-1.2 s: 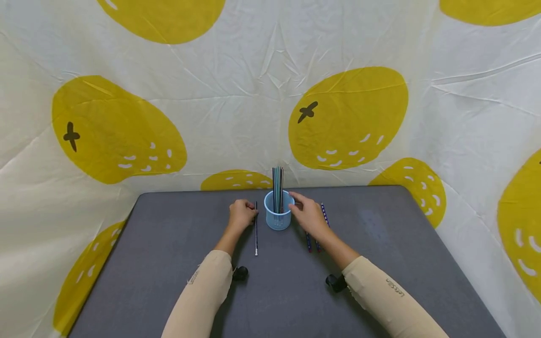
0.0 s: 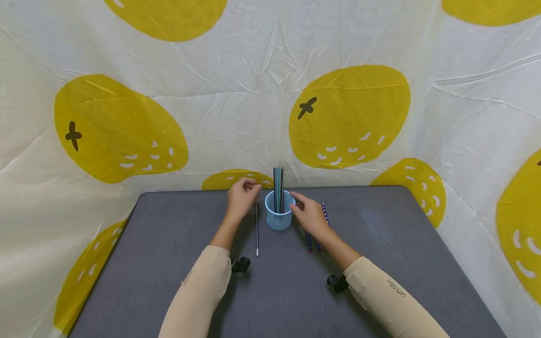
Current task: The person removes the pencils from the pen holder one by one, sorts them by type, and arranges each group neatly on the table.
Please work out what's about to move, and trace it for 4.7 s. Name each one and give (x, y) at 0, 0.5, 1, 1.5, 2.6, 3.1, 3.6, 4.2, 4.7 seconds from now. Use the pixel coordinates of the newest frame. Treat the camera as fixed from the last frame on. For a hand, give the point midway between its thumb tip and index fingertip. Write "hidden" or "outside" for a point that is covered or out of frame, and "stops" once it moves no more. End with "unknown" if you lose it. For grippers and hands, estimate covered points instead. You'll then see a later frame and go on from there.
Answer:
dark blue pencil: (275, 192) (275, 192) (275, 192) (272, 187) (238, 186) (235, 208) (243, 226) (246, 230) (247, 228)
left hand: (264, 185) (280, 176) (281, 178) (277, 170) (244, 161) (241, 185) (249, 204) (253, 211) (254, 210)

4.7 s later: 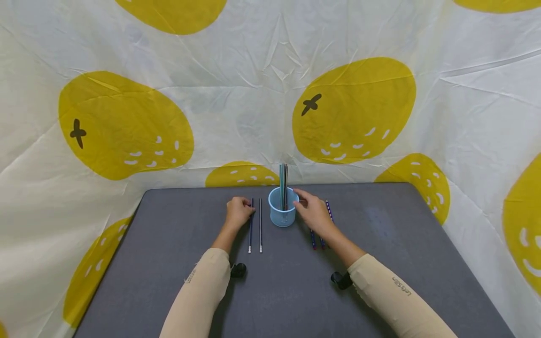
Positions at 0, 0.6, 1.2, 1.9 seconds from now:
left hand: (257, 208) (257, 208) (259, 193) (281, 176)

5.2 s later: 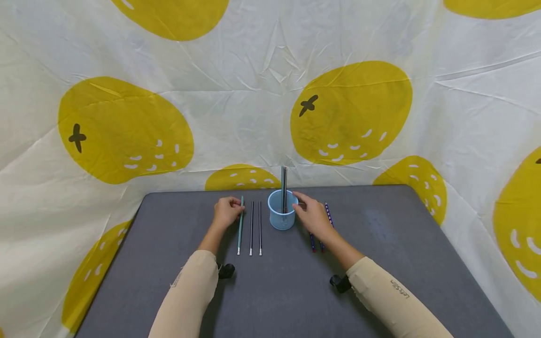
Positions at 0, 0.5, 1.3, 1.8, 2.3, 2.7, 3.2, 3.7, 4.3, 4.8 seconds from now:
teal pencil: (282, 192) (282, 192) (282, 192) (282, 192) (282, 192) (282, 192) (283, 192) (280, 191) (272, 175) (254, 163)
left hand: (247, 207) (248, 211) (248, 212) (247, 202) (263, 188) (280, 181) (288, 177) (286, 176) (275, 159) (256, 144)

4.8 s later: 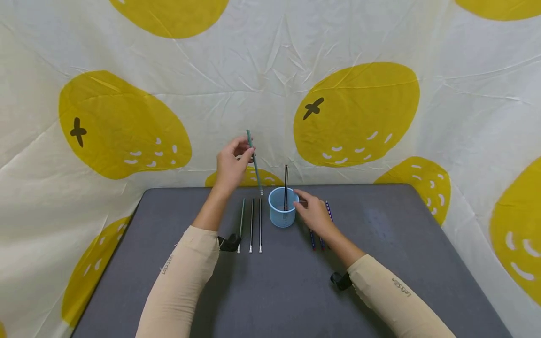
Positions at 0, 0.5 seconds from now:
teal pencil: (255, 163) (233, 185)
left hand: (257, 144) (237, 165)

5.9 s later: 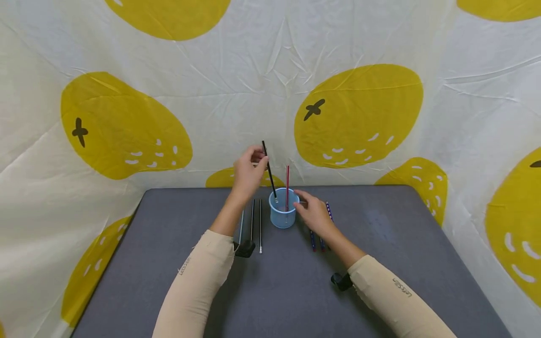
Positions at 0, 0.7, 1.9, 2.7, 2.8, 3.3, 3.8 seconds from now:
black pencil: (270, 172) (233, 180) (219, 224) (219, 228) (219, 228) (220, 228) (222, 220)
left hand: (271, 154) (236, 157) (228, 206) (230, 210) (230, 210) (230, 210) (231, 203)

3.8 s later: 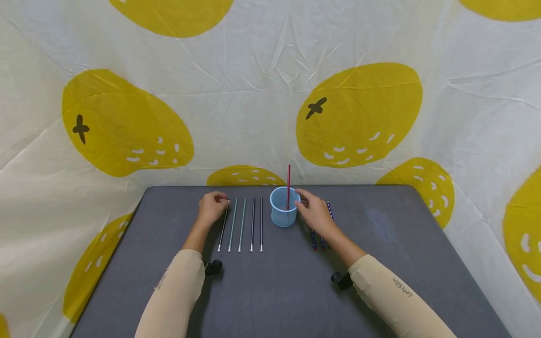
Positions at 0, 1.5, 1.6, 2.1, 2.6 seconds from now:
red pencil: (288, 190) (288, 190) (289, 190) (287, 189) (281, 177)
left hand: (232, 200) (294, 175) (294, 176) (293, 174) (287, 159)

